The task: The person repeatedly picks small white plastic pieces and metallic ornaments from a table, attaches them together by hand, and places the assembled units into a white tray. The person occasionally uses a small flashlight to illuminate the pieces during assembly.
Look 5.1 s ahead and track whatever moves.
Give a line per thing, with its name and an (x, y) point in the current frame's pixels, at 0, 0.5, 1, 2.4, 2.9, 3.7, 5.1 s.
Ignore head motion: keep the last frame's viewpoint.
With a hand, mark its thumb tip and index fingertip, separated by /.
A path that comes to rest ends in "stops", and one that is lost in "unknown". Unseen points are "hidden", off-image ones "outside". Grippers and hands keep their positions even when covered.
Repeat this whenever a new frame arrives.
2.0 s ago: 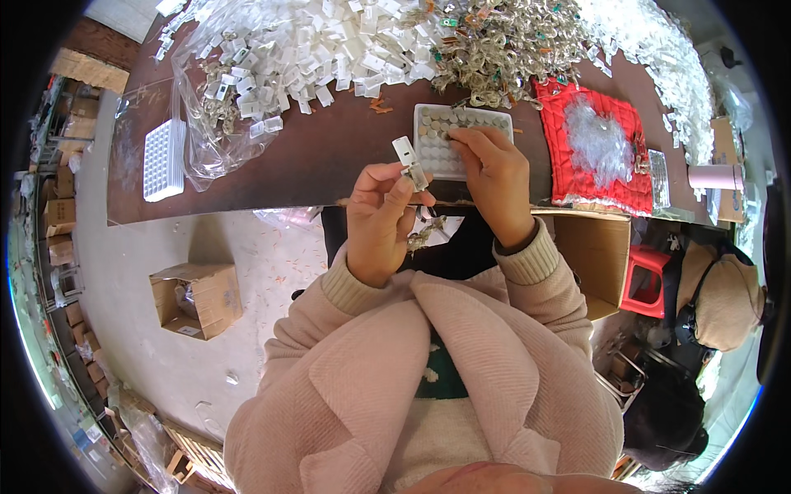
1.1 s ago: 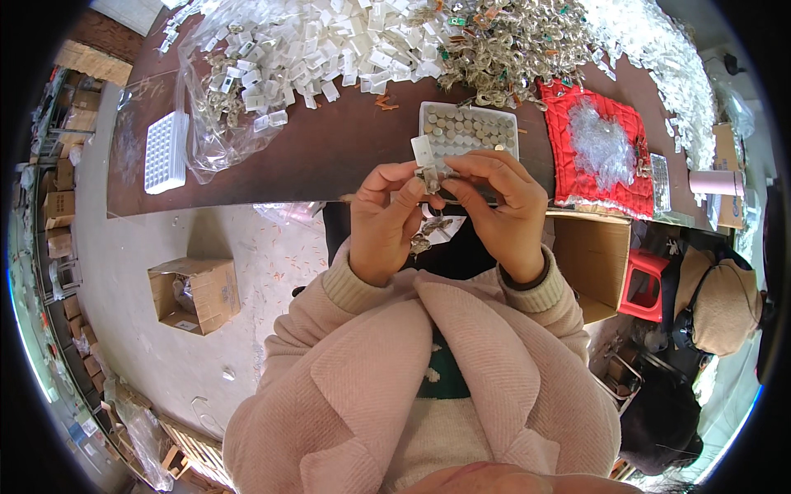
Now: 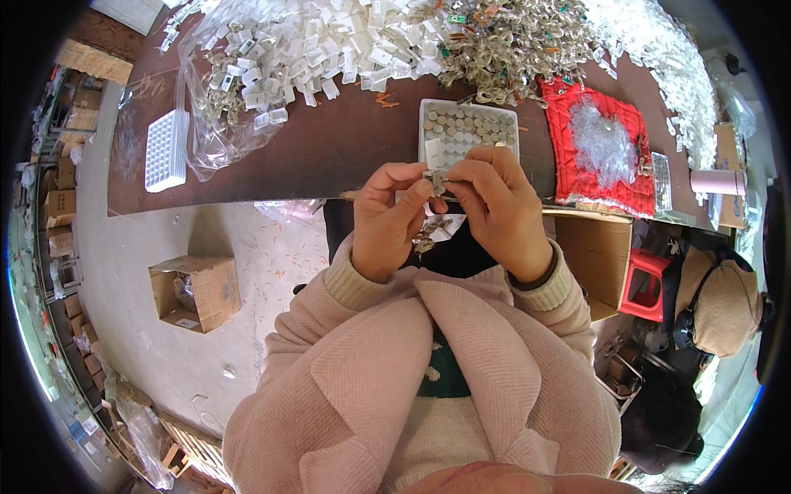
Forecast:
white hinged plastic LED casing: (435, 172) (432, 168) (432, 163) (440, 139) (438, 134) (422, 157) (410, 153)
left hand: (420, 186)/(422, 169) (418, 184)/(422, 167) (418, 179)/(422, 163) (432, 147)/(431, 139) (438, 148)/(432, 140) (409, 172)/(410, 159) (394, 165)/(397, 156)
right hand: (460, 184)/(457, 173) (450, 185)/(451, 173) (450, 184)/(453, 168) (456, 158)/(455, 144) (467, 149)/(468, 136) (446, 171)/(438, 156) (446, 144)/(442, 132)

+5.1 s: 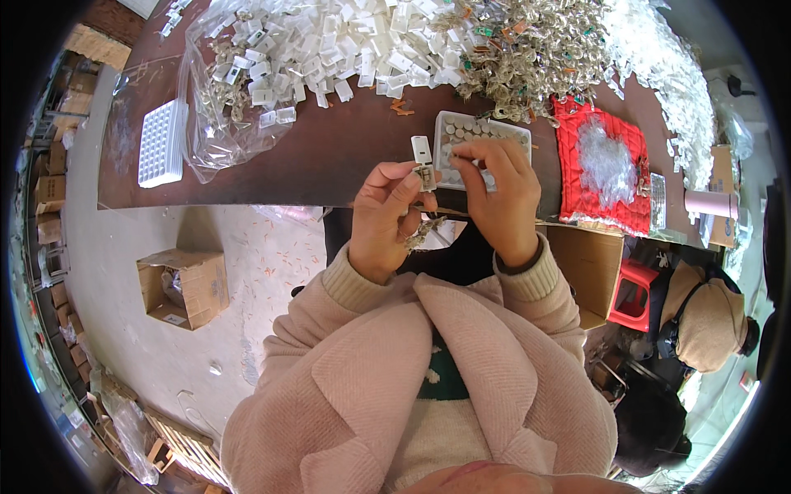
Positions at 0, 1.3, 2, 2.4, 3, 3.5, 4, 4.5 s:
white hinged plastic LED casing: (424, 165) (452, 198) (442, 206) (462, 223) (478, 225) (488, 223) (478, 226) (460, 225)
left hand: (407, 177)/(410, 167) (430, 198)/(438, 192) (428, 194)/(434, 205) (448, 211)/(460, 220) (477, 224)/(478, 223) (475, 218)/(478, 213) (468, 221)/(466, 214) (460, 208)/(469, 199)
right hand: (461, 159)/(460, 147) (460, 183)/(454, 170) (459, 222)/(457, 207) (533, 226)/(535, 213) (581, 194)/(586, 181) (504, 220)/(506, 219) (495, 226)/(499, 222) (488, 223)/(496, 209)

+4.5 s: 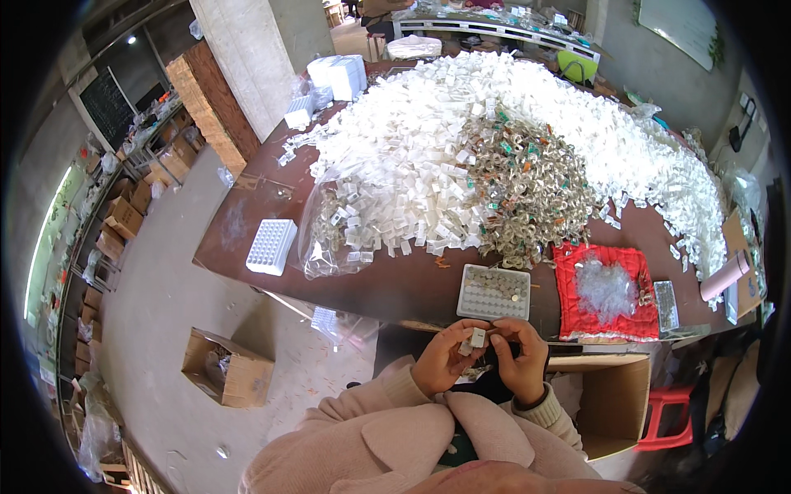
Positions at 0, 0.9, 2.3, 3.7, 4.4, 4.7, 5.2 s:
white hinged plastic LED casing: (475, 341) (368, 214) hidden hidden hidden hidden hidden
clear plastic bag: (334, 237) (334, 237) (291, 179) (314, 185) (332, 224) (336, 228) (352, 217)
left hand: (476, 329)/(483, 325) (373, 218)/(376, 204) (315, 191)/(314, 195) (335, 211)/(333, 213) (371, 238)/(367, 242) (386, 244)/(379, 247) (405, 231)/(399, 232)
right hand: (494, 338)/(499, 326) (519, 336)/(519, 325) (364, 224)/(360, 210) (354, 240)/(353, 229) (382, 291)/(377, 273) (428, 284)/(413, 262) (451, 270)/(432, 230)

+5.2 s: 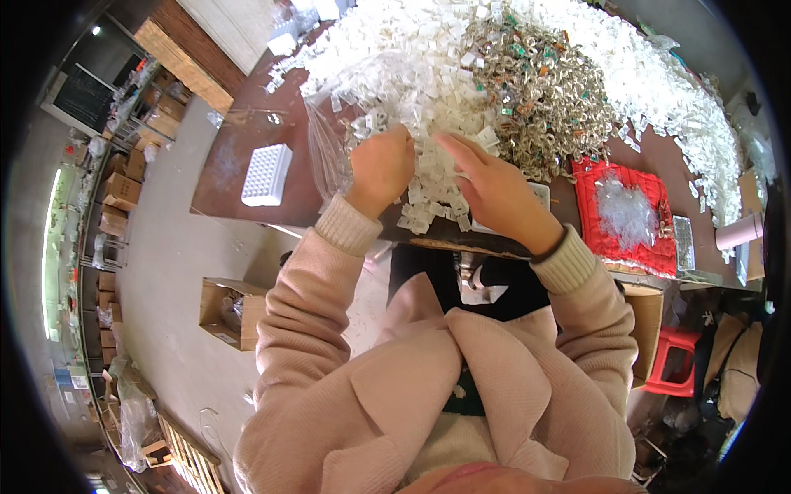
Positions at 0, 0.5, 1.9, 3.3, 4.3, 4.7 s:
white hinged plastic LED casing: hidden hidden hidden (489, 253) (511, 243) (550, 220)
clear plastic bag: (349, 130) (336, 136) (333, 145) stops
left hand: (409, 140)/(402, 143) (336, 152)/(328, 131) (418, 228)/(409, 218) (481, 260)/(491, 251) (505, 252)/(515, 242) (544, 231)/(551, 213)
right hand: (464, 181)/(440, 137) (414, 128)/(406, 127) (495, 270)/(487, 260) (517, 183)/(510, 172) (593, 174)/(596, 165) (616, 180)/(621, 173)

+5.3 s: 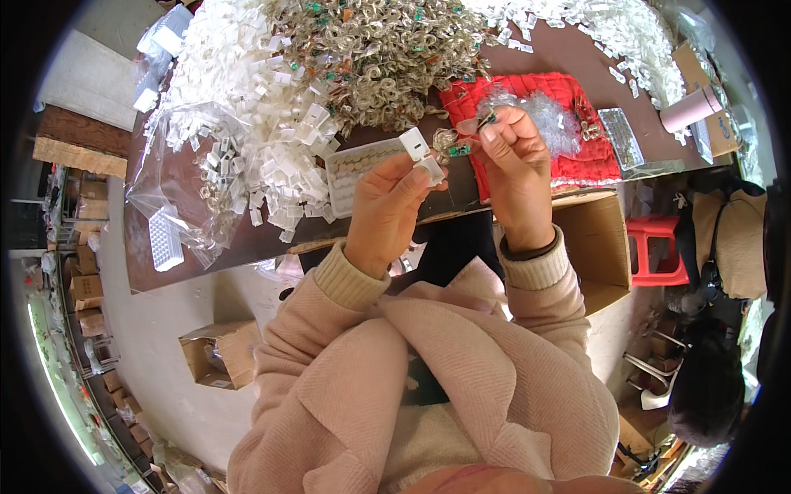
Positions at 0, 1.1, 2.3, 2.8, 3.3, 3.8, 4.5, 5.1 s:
white hinged plastic LED casing: (423, 156) (439, 174) (441, 188) (449, 202) (444, 183) (442, 194) (409, 217) (375, 210)
bunch of wired green circuit boards: (461, 137) (470, 157) (466, 164) (463, 143) (448, 140) (461, 155) (440, 217) (409, 221)
left hand: (416, 174)/(428, 152) (441, 196)/(442, 167) (437, 207)/(445, 181) (442, 218)/(449, 194) (442, 200)/(443, 180) (436, 212)/(437, 189) (410, 240)/(410, 208) (377, 229)/(383, 198)
right hand: (482, 130)/(490, 117) (480, 149)/(483, 137) (467, 160)/(470, 151) (463, 148)/(465, 129) (470, 146)/(460, 134) (466, 154)/(463, 137) (432, 210)/(431, 199) (426, 215)/(423, 208)

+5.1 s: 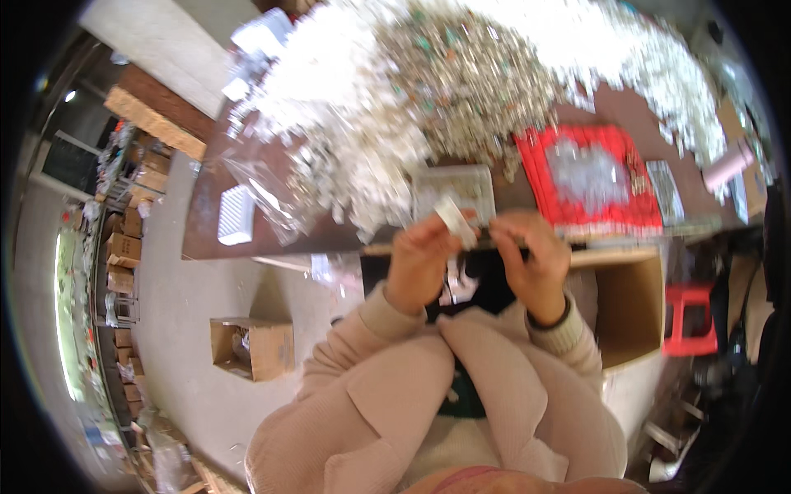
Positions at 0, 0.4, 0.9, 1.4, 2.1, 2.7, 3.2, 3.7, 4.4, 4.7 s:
white hinged plastic LED casing: (456, 221) (450, 233) (446, 223) (443, 214) (453, 212) (440, 216) (437, 219) (437, 218) (431, 215) (425, 215)
bunch of wired green circuit boards: (484, 232) (469, 244) (455, 239) (447, 230) (457, 226) (485, 263) (476, 254) (474, 245) (471, 257) (463, 254)
left hand: (455, 237)/(464, 213) (460, 252)/(458, 228) (451, 251)/(440, 234) (442, 244)/(433, 229) (449, 236)/(449, 219) (444, 242)/(430, 226) (440, 241)/(426, 226) (432, 233)/(425, 224) (429, 233)/(418, 223) (427, 235)/(414, 224)
right hand: (498, 230)/(498, 222) (480, 246)/(479, 236) (467, 258)/(463, 238) (469, 251)/(462, 231) (467, 248)/(465, 229) (465, 251)/(462, 228) (458, 247)/(464, 224) (454, 239)/(465, 224) (449, 249)/(456, 232) (448, 257)/(455, 236)

